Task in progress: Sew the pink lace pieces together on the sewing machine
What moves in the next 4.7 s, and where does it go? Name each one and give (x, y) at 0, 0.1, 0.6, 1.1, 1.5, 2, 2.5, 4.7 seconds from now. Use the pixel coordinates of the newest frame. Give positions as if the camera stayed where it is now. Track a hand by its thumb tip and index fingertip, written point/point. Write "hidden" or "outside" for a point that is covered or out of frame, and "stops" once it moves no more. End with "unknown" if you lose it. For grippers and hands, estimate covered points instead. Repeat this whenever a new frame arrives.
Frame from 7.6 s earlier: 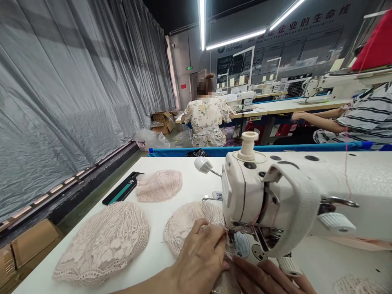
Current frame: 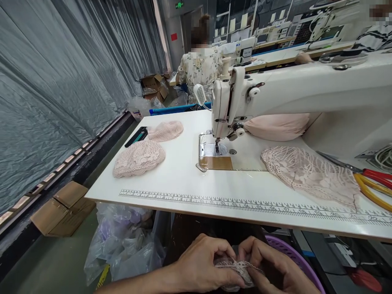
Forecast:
pink lace cup piece with mesh lining: (234, 272) (235, 272) (227, 273) (231, 266) (236, 269) (246, 268) (244, 267) (194, 167)
left hand: (247, 288)/(238, 269) (243, 279)/(238, 273) (235, 273)/(232, 269) (237, 271)/(232, 266) (231, 270)/(220, 263) (234, 267)/(219, 258) (232, 258)/(216, 250) (212, 158)/(209, 154)

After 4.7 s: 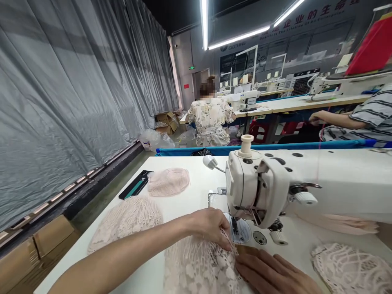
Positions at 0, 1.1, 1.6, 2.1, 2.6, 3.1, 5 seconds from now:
pink lace cup piece with mesh lining: (201, 263) (198, 222) (204, 220) (199, 222) (202, 223) (199, 222) (202, 217)
pink lace cup piece: (354, 270) (354, 270) (354, 270) (356, 283) (311, 255) (309, 254) hidden
left hand: (230, 252)/(225, 242) (232, 237)/(233, 239) (243, 246)/(241, 243) (240, 248)/(237, 251) (234, 245)/(233, 252) (237, 247)/(234, 253) (241, 239)/(242, 242)

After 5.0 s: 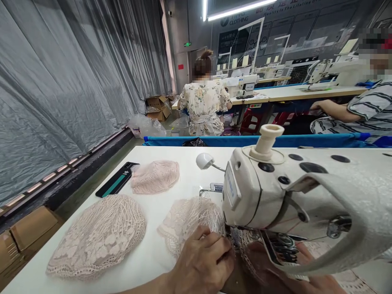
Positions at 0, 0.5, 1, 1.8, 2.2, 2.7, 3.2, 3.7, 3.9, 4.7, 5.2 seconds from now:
pink lace cup piece: hidden hidden (277, 253) (271, 249) (272, 249) (271, 244) (272, 251) (266, 251) (265, 254) (287, 255) (290, 256)
left hand: (237, 256)/(238, 256) (234, 254)/(233, 259) (236, 263)/(230, 265) (235, 262)/(229, 269) (234, 263)/(227, 270) (233, 261)/(228, 269) (232, 262)/(229, 268) (232, 263)/(229, 268) (234, 265)/(229, 268) (230, 250)/(234, 250) (231, 254)/(232, 258)

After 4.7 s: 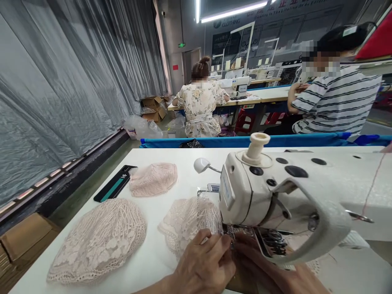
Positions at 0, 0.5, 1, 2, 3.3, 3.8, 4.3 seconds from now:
left hand: (228, 247)/(232, 247) (228, 252)/(229, 255) (229, 255)/(231, 253) (233, 261)/(229, 253) (235, 264)/(227, 256) (236, 265)/(230, 253) (236, 265)/(229, 256)

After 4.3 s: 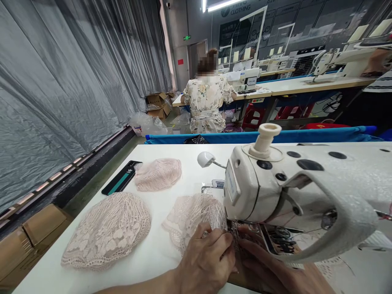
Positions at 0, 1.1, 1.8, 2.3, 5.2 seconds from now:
left hand: (240, 260)/(233, 251) (239, 260)/(233, 250) (240, 258)/(233, 251) (239, 254)/(233, 251) (232, 244)/(233, 241)
right hand: (247, 254)/(242, 249) (246, 252)/(242, 241) stops

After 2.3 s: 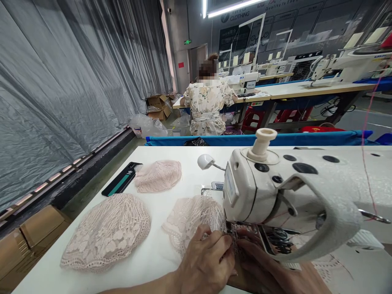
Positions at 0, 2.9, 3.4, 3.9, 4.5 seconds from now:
left hand: (238, 256)/(232, 253) (232, 245)/(232, 242) (228, 243)/(232, 240) (234, 252)/(232, 253) (236, 255)/(233, 251)

